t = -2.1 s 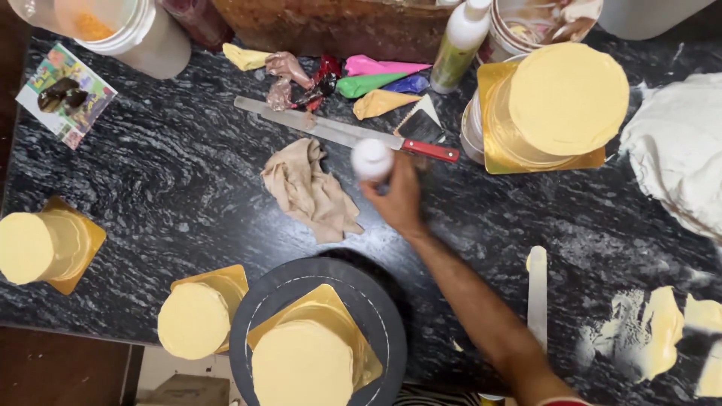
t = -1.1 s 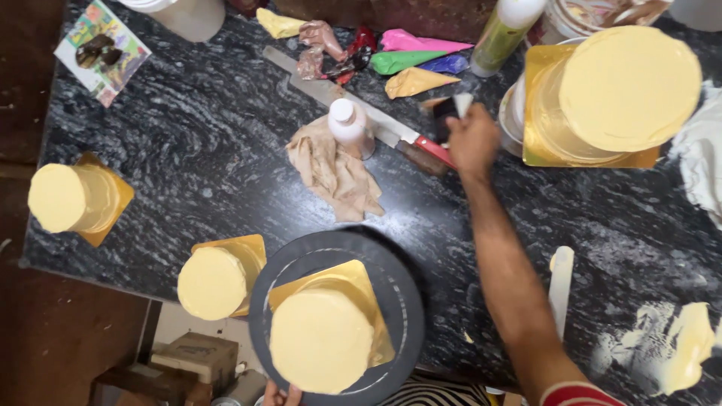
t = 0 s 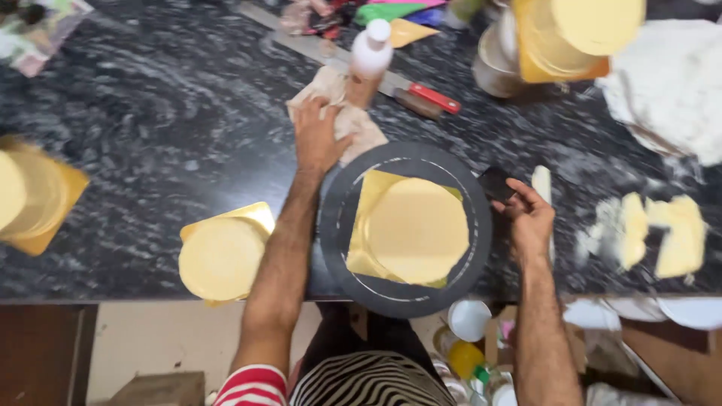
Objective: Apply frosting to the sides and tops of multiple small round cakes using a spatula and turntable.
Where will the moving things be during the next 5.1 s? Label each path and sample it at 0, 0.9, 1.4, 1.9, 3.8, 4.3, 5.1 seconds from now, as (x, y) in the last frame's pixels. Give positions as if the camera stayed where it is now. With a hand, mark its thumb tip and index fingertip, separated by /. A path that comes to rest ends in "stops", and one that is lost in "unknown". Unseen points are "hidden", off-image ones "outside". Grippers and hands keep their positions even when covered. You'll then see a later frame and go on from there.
black rectangular scraper: (496, 185) (456, 302) (430, 375) (402, 364) (77, 372) (171, 377) (388, 342)
white triangular comb scraper: (467, 158) (422, 169) stops
beige wiping cloth: (338, 118) (411, 347) (381, 352) (387, 356) (5, 291) stops
left hand: (362, 137)/(341, 101) (422, 344)/(405, 313) (391, 332)/(396, 342) (370, 336)/(367, 328) outside (181, 326)/(190, 301) (156, 194)/(163, 189)
right hand: (508, 204)/(507, 187) (425, 341)/(423, 336) (427, 371)/(430, 362) (394, 368)/(394, 359) (111, 365)/(110, 352) (195, 382)/(199, 365) (395, 345)/(394, 333)

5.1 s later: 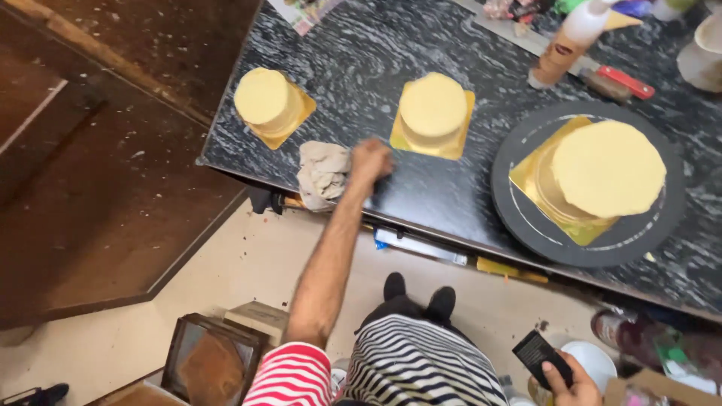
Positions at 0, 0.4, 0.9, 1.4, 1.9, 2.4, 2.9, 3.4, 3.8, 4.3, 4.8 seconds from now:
black rectangular scraper: (541, 359) (507, 321) (449, 300) (628, 305) outside outside (695, 226) (697, 221) (698, 218) (703, 219) (707, 219)
beige wiping cloth: (323, 174) (348, 185) (435, 251) (461, 190) (447, 218) stops
round dark grey turntable: (587, 184) (587, 184) (587, 184) (587, 184) (559, 187) (563, 188) (570, 188) (572, 190) (574, 187) (565, 194) (581, 189)
medium yellow cake on gold board: (598, 173) (598, 173) (598, 173) (598, 173) (563, 178) (568, 185) (584, 184) (582, 183) (584, 185) (577, 189) (586, 184)
left hand: (386, 151)/(388, 150) (353, 187)/(341, 188) (439, 256)/(434, 249) (474, 202)/(457, 173) (459, 227)/(445, 188) (531, 309)/(539, 279) (527, 312)/(535, 271) (506, 286)/(501, 246) (497, 266)/(490, 224) (486, 279)/(479, 234) (497, 259)/(490, 218)
right hand: (544, 367)/(544, 355) (508, 325)/(510, 320) (442, 300)/(450, 297) (622, 310)/(615, 302) (720, 290)/(709, 274) (714, 289)/(710, 254) (670, 268)/(668, 243) (670, 260)/(670, 237) (668, 261)/(668, 236) (668, 260)/(669, 236) (661, 261)/(672, 235)

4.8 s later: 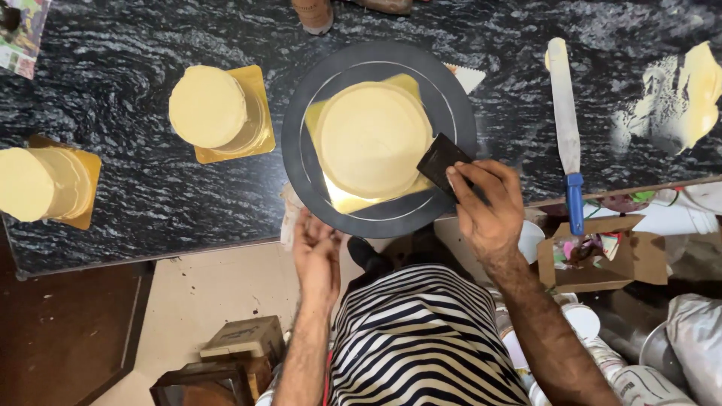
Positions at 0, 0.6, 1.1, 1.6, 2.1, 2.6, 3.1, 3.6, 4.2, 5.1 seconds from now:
black rectangular scraper: (444, 164) (441, 163) (435, 170) (439, 172) (436, 171) (438, 186) (657, 159) (639, 166) stops
white triangular comb scraper: (467, 78) (467, 78) (467, 78) (467, 78) (467, 78) (467, 78) (467, 78) (465, 71) (549, 11) (522, 87)
beige wiping cloth: (291, 214) (291, 214) (291, 214) (291, 214) (291, 214) (291, 214) (291, 214) (291, 214) (291, 214) (284, 253)
round dark grey turntable: (379, 140) (382, 138) (386, 135) (390, 134) (395, 132) (387, 133) (408, 133) (392, 129) (380, 154) (380, 154)
medium yellow cake on gold board: (372, 140) (379, 135) (379, 133) (388, 132) (389, 128) (388, 128) (409, 122) (387, 126) (379, 147) (379, 147)
left hand: (342, 246)/(322, 205) (368, 268)/(352, 223) (352, 257)/(343, 218) (380, 272)/(360, 225) (391, 274)/(375, 225) (399, 280)/(397, 232) (377, 229)/(368, 207) (382, 230)/(369, 220) (305, 205)/(267, 208) (326, 233)/(302, 234)
right hand: (459, 194)/(450, 170) (455, 194)/(449, 170) (449, 199)/(445, 176) (453, 198)/(450, 177) (446, 200)/(447, 181) (445, 211)/(443, 196) (657, 177)/(676, 182) (453, 93)/(500, 51) (539, 32)/(544, 11) (530, 112)/(523, 100)

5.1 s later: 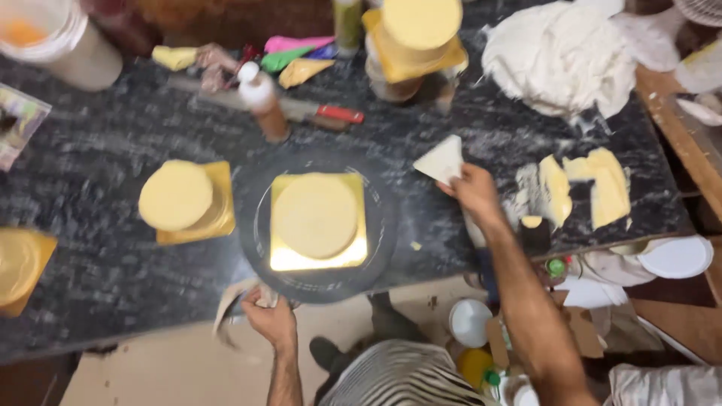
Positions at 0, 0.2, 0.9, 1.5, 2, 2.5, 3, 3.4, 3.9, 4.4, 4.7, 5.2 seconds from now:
white triangular comb scraper: (442, 161) (409, 278) (312, 348) (340, 346) (406, 197) (356, 206) (352, 213) (353, 213) (356, 212) (354, 214) (357, 213) (361, 212)
beige wiping cloth: (239, 307) (314, 336) (255, 374) (245, 287) (281, 254) stops
round dark grey turntable: (319, 223) (319, 223) (319, 223) (319, 223) (311, 203) (316, 200) stops
medium yellow cake on gold board: (316, 217) (316, 217) (316, 217) (316, 217) (303, 199) (305, 199) (300, 203) (305, 197) (308, 194) (306, 196) (307, 201) (311, 199)
left hand: (282, 287)/(259, 289) (306, 325)/(292, 309) (257, 339)/(259, 330) (223, 265)/(224, 260) (243, 234)/(228, 229) (243, 209)/(240, 205) (313, 315)/(306, 279) (297, 307)/(273, 270) (297, 310)/(279, 272) (304, 314)/(289, 273) (307, 318)/(296, 274) (292, 311)/(272, 270)
right hand: (451, 180)/(445, 171) (427, 295)/(424, 291) (317, 366)/(320, 366) (371, 358)/(366, 350) (423, 221)/(421, 207) (378, 227)/(378, 212) (369, 237)/(370, 221) (369, 239)/(371, 222) stops

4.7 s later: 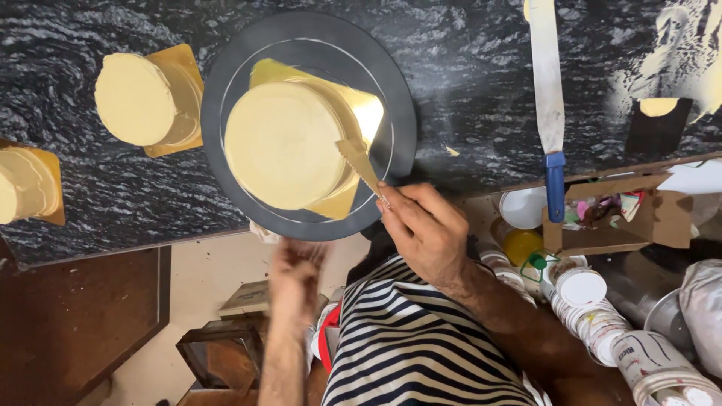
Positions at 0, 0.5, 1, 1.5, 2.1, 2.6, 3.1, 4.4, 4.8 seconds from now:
black rectangular scraper: (657, 125) (657, 125) (657, 125) (657, 125) (688, 44) (611, 115) (530, 137) (392, 132) (594, 98)
white triangular comb scraper: (359, 162) (363, 161) (382, 193) (474, 51) stops
round dark grey turntable: (309, 126) (308, 130) (312, 127) (306, 118) (307, 126) (296, 136) (292, 143) (300, 119) (287, 131)
medium yellow cake on gold board: (289, 143) (292, 142) (289, 135) (290, 121) (294, 125) (283, 142) (276, 152) (291, 122) (281, 136)
left hand: (316, 272)/(302, 218) (297, 267)/(272, 216) (319, 265)/(297, 218) (285, 200)/(283, 188) (286, 197)/(282, 183) (274, 208)/(272, 194) (245, 200)/(253, 190) (328, 255)/(322, 210) (282, 209)/(283, 191)
right hand: (381, 202)/(381, 182) (383, 202)/(385, 181) (414, 216)/(416, 199) (637, 68)/(699, 95) (685, 68)/(702, 48) (618, 126)/(616, 124) (544, 135)/(535, 120) (395, 132)/(402, 120) (556, 126)/(563, 122)

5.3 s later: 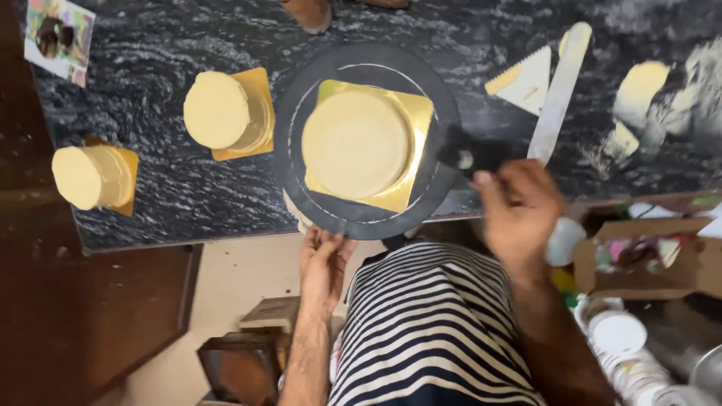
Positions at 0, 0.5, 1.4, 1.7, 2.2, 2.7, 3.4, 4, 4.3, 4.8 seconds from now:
black rectangular scraper: (472, 156) (444, 176) (410, 173) (421, 171) (430, 166) (436, 164) (429, 157) (408, 170) (416, 165) (434, 173)
round dark grey turntable: (368, 141) (359, 151) (353, 152) (352, 151) (350, 147) stops
medium yellow cake on gold board: (358, 144) (336, 158) (329, 158) stops
left hand: (337, 239)/(326, 219) (317, 255)/(303, 218) (340, 266)/(326, 230) (347, 269)/(333, 232) (348, 266)/(334, 232) (341, 263)/(326, 230) stops
right hand: (482, 178)/(496, 177) (447, 191)/(452, 179) (435, 187)/(438, 183) (431, 192)/(433, 181) (431, 189)/(433, 184) (435, 185)/(439, 188) (433, 183)/(434, 181) (437, 188)/(438, 177) (425, 193)/(429, 184) (431, 189)/(433, 180)

